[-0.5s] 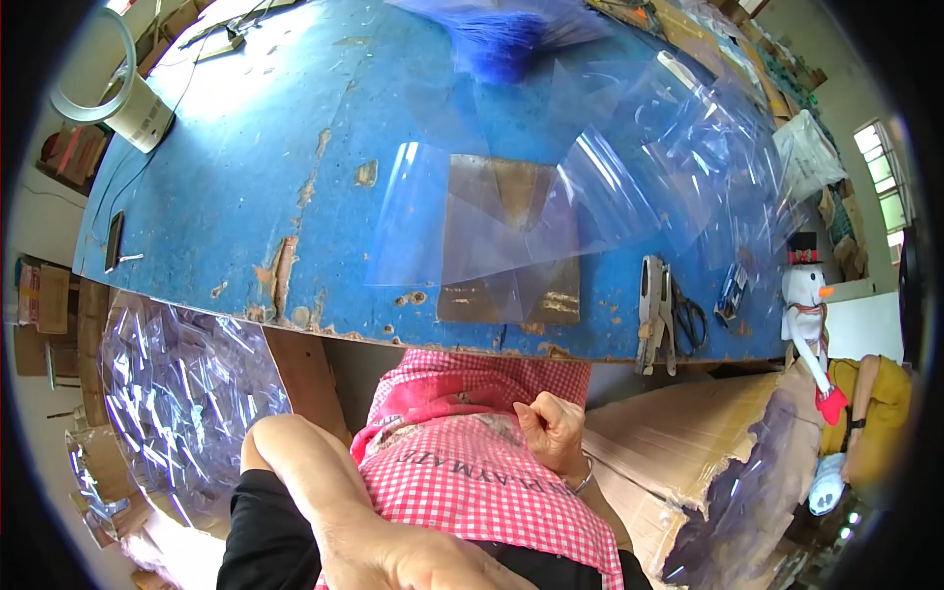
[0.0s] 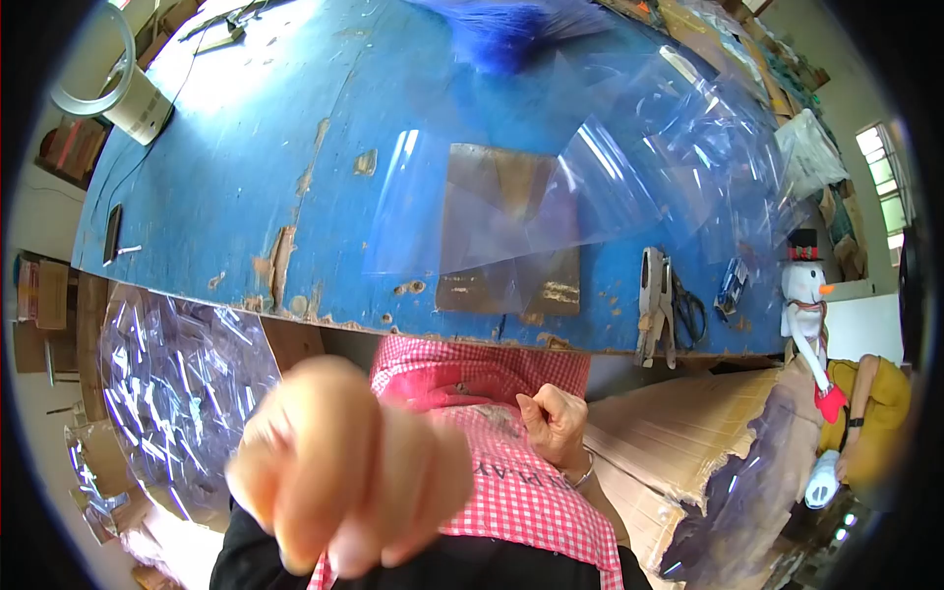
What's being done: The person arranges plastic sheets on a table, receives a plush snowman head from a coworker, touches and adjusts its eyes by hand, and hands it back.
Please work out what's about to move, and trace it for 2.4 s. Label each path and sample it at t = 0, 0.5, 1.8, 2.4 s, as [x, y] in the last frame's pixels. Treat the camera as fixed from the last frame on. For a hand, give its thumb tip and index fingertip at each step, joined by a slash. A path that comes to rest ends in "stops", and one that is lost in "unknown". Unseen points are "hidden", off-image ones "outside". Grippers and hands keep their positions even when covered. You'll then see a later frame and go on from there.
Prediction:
right hand: [516, 398]/[540, 414] [514, 401]/[536, 417] [510, 398]/[532, 414] [524, 367]/[529, 363]

